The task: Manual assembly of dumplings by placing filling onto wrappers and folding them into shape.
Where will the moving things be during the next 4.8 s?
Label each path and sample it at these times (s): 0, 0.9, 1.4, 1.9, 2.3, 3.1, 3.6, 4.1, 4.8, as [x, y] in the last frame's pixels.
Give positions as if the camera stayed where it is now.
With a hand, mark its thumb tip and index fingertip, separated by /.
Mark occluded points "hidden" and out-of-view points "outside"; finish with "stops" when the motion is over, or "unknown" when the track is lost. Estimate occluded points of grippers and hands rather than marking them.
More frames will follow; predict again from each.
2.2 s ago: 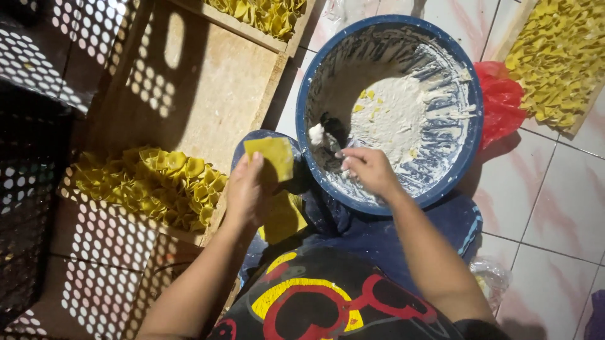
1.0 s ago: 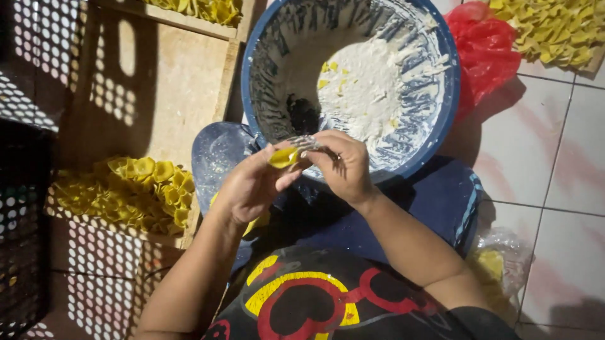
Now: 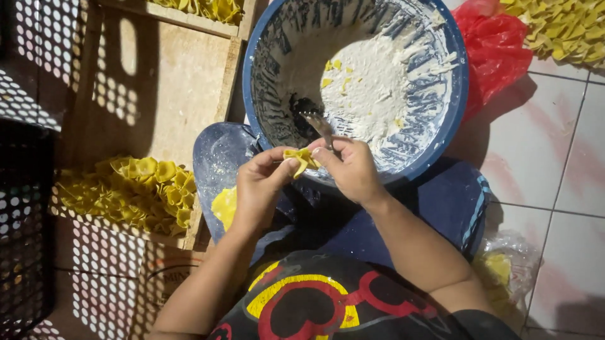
metal fork: [323, 130] [322, 140] [298, 133] [314, 126] [350, 118] [341, 106] [316, 124] [262, 159] [253, 172]
yellow dumpling wrapper: [302, 160] [208, 164] [58, 166] hidden hidden hidden hidden hidden hidden
yellow dumpling wrapper: hidden [240, 212] [240, 212] [240, 212] [240, 212] [246, 200] [214, 182] [253, 156] [250, 157]
left hand: [299, 161]/[294, 151] [213, 169]/[209, 160] [51, 162]/[51, 167] [111, 168]/[98, 159] [165, 187]/[162, 183] [259, 230]/[258, 213] [191, 187]/[197, 187] [218, 159]/[235, 154] [231, 158]/[254, 163]
right hand: [314, 155]/[309, 150] [317, 148]/[313, 139] [304, 147]/[299, 142] [322, 143]/[322, 134] [365, 132]/[363, 129] [356, 126]/[352, 119] [328, 135]/[324, 134] [276, 169]/[267, 159] [246, 171]/[250, 161]

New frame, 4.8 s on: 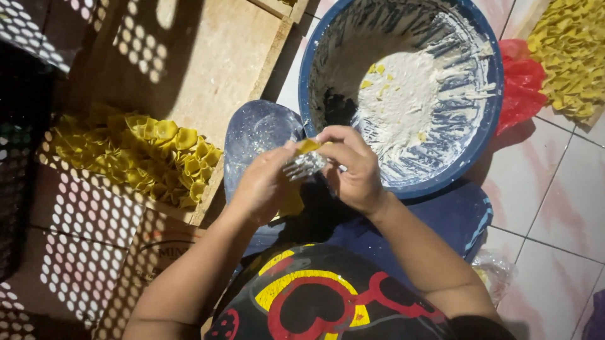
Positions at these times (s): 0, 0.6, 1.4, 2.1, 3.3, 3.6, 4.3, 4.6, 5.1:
metal fork: [317, 163] [326, 166] [342, 140] [332, 142] [370, 126] [367, 125] [374, 123] [381, 117] [391, 126]
yellow dumpling wrapper: [306, 147] [309, 165] [315, 167] [289, 157] [176, 127] [194, 123] [188, 138] hidden hidden
left hand: [290, 145]/[308, 154] [307, 168]/[310, 155] [310, 169]/[311, 155] [291, 154]/[289, 143] [176, 131]/[170, 123] [194, 126]/[188, 121] [194, 148]/[194, 148] [190, 150]/[191, 145] [270, 201]/[273, 199]
right hand: [313, 162]/[312, 152] [312, 165]/[312, 162] [326, 161]/[321, 156] [328, 166]/[327, 149] [364, 145]/[362, 143] [364, 146]/[363, 144] [371, 141]/[368, 140] [387, 135]/[384, 128] [399, 146]/[400, 146]

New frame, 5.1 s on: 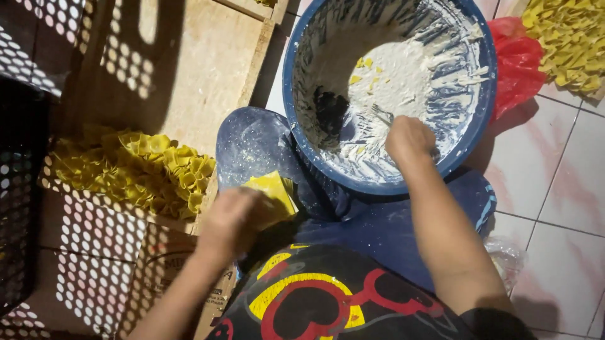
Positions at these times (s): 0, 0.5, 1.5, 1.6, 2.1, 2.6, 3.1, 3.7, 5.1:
metal fork: [388, 119] [379, 124] [361, 109] [359, 107] [302, 150] [319, 143] [336, 135] [345, 139] [353, 136]
yellow dumpling wrapper: [271, 194] [265, 193] [267, 189] [270, 189] [274, 176] [286, 168] [324, 154] [331, 142] [338, 146]
left hand: [265, 206]/[267, 203] [285, 224]/[286, 212] [283, 206]/[281, 198] [276, 195]/[275, 194] [273, 179]/[274, 180] [253, 156]/[259, 154] [329, 173]/[320, 164] [331, 160]/[330, 159] [331, 161]/[335, 161]
right hand: [397, 138]/[399, 138] [393, 138]/[388, 138] [370, 128]/[364, 126] [369, 126]/[360, 123] [290, 185]/[299, 170] [308, 171]/[309, 154] [329, 160]/[327, 161] [334, 163]/[334, 158] [342, 163]/[340, 161]

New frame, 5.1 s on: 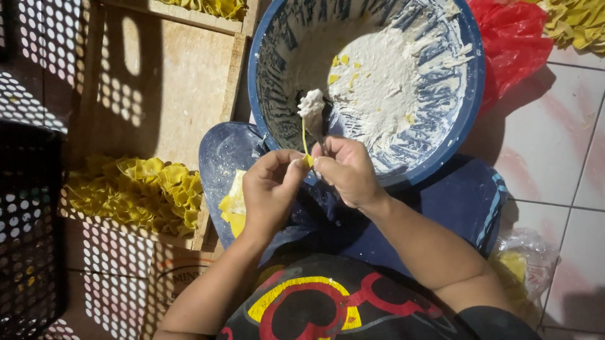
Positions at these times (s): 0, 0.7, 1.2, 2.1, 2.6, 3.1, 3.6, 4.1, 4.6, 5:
metal fork: [320, 135] [325, 132] [300, 137] [279, 150] [380, 110] [368, 115] [296, 150] [296, 168] [304, 160] [304, 172]
yellow dumpling wrapper: [306, 146] [302, 147] [218, 159] [254, 144] [230, 148] [247, 153] [278, 151] [281, 155] [282, 165] [298, 168]
yellow dumpling wrapper: hidden [302, 142] [273, 158] [251, 166] stops
left hand: [300, 162]/[305, 162] [309, 167]/[297, 133] [190, 165]/[220, 182] [210, 143]/[232, 134] [188, 147]/[199, 166] [210, 151]/[218, 161] [234, 146]/[254, 145] [233, 142]/[255, 151] [257, 149]/[287, 147] [290, 165]/[292, 156]
right hand: [311, 163]/[310, 161] [307, 157]/[312, 152] [298, 164]/[299, 156] [302, 154]/[290, 143] [394, 116]/[387, 109] [377, 121]/[373, 118] [320, 155]/[304, 147] [290, 166]/[285, 159] [292, 159]/[289, 157] [286, 168]/[284, 163]

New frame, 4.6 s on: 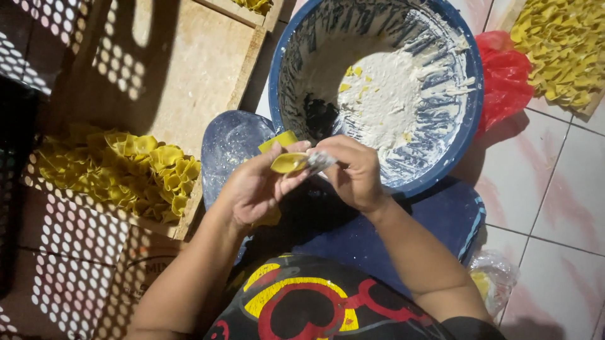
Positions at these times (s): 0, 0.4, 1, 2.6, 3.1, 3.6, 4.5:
metal fork: [323, 160] [323, 171] [335, 142] [369, 121] [387, 121] [379, 127] [375, 123]
yellow dumpling wrapper: [289, 163] [304, 169] [305, 164] [199, 149] stops
flour-dusted yellow dumpling wrapper: [261, 183] [261, 183] [261, 183] [261, 183] [261, 183] [261, 183] [291, 170]
left hand: [279, 143]/[304, 146] [306, 164]/[305, 155] [298, 158]/[293, 150] [159, 126]/[153, 112] unknown
right hand: [312, 157]/[309, 155] [306, 165]/[305, 160] [319, 162]/[314, 155] [371, 133]/[371, 134] [402, 136]/[399, 135] [392, 137]/[388, 138] [384, 139]/[381, 139]

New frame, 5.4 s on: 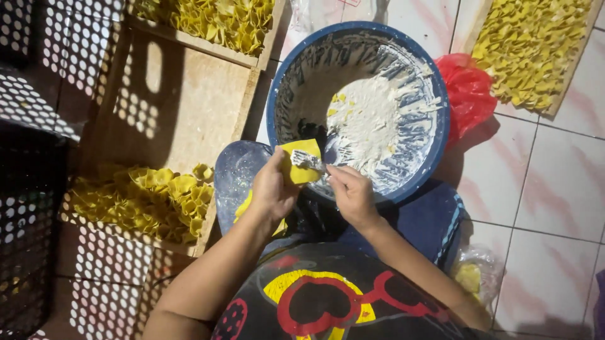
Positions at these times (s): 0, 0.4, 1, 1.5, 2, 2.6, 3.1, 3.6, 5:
metal fork: [318, 164] [330, 165] [338, 164] [311, 175] [335, 157] [298, 164] [335, 144] [347, 132] [289, 160]
flour-dusted yellow dumpling wrapper: [302, 161] [299, 160] [308, 166] [310, 176] [318, 172] [298, 170] [198, 162] hidden hidden
yellow dumpling wrapper: hidden hidden hidden hidden hidden hidden [256, 209] [256, 209] [268, 151]
left hand: [277, 148]/[290, 150] [270, 142]/[295, 143] [289, 161]/[305, 156] [311, 183]/[310, 165] [308, 172]/[306, 160] [277, 173]/[274, 160] [189, 161]/[183, 156] [208, 180]/[203, 166] [244, 147]/[257, 145]
right hand: [329, 178]/[324, 166] [324, 180]/[327, 162] [320, 167]/[324, 165] [309, 176]/[308, 171] [321, 173]/[318, 165] [296, 167]/[293, 163] [334, 157]/[332, 154] [359, 148]/[357, 144] [306, 171]/[298, 159]

